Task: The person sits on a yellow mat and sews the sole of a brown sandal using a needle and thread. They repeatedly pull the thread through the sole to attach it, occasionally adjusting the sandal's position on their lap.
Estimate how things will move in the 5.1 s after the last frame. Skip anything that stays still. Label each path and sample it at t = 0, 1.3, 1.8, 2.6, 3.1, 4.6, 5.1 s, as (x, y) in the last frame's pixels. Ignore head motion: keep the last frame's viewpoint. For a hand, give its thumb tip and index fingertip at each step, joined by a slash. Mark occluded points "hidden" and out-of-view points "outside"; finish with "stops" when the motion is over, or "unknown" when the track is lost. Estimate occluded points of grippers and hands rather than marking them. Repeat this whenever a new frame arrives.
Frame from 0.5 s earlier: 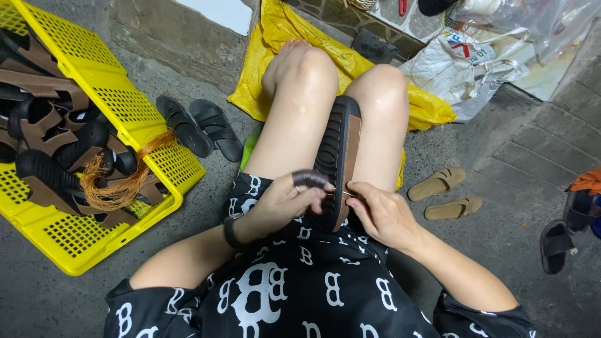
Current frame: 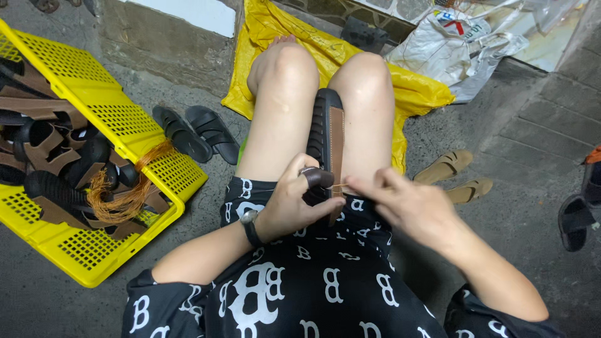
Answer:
brown sandal with black sole: (327, 152) (327, 156) (324, 156) (327, 155) (326, 154) (328, 138) (334, 141)
wooden-handled sewing awl needle: (346, 186) (368, 199) (355, 188) (356, 176) (349, 177) hidden hidden
strand of orange sewing thread: (337, 190) (304, 162) (301, 178) (272, 158) (308, 176) hidden hidden
left hand: (342, 196)/(333, 178) (293, 147)/(313, 168) (320, 192)/(301, 172) (325, 192)/(322, 159) (329, 194)/(325, 158) unknown
right hand: (383, 201)/(359, 183) (348, 200)/(346, 198) (335, 190)/(332, 188) (360, 186)/(340, 178) (357, 188)/(340, 178) (323, 182)/(315, 164) (328, 189)/(319, 159)

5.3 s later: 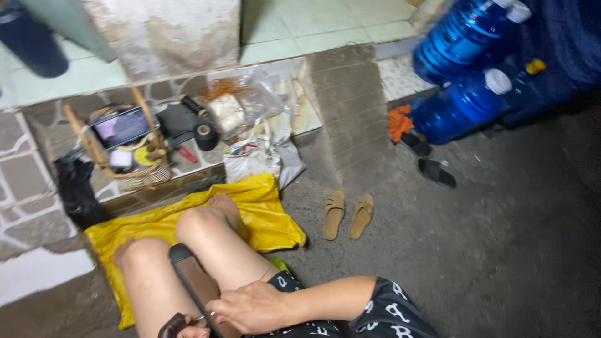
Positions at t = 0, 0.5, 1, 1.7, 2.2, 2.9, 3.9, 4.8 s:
wooden-handled sewing awl needle: (208, 316) (238, 299) (237, 324) (229, 304) (234, 300) (240, 295) (225, 291) (227, 306)
strand of orange sewing thread: hidden hidden (244, 295) outside (257, 202) outside outside outside
right hand: (219, 322)/(211, 307) (249, 309)/(216, 307) (247, 326)/(232, 332) (238, 296)/(238, 297) (278, 241)/(272, 247) (226, 310)/(218, 310) (233, 300)/(216, 300) (233, 306)/(217, 301)

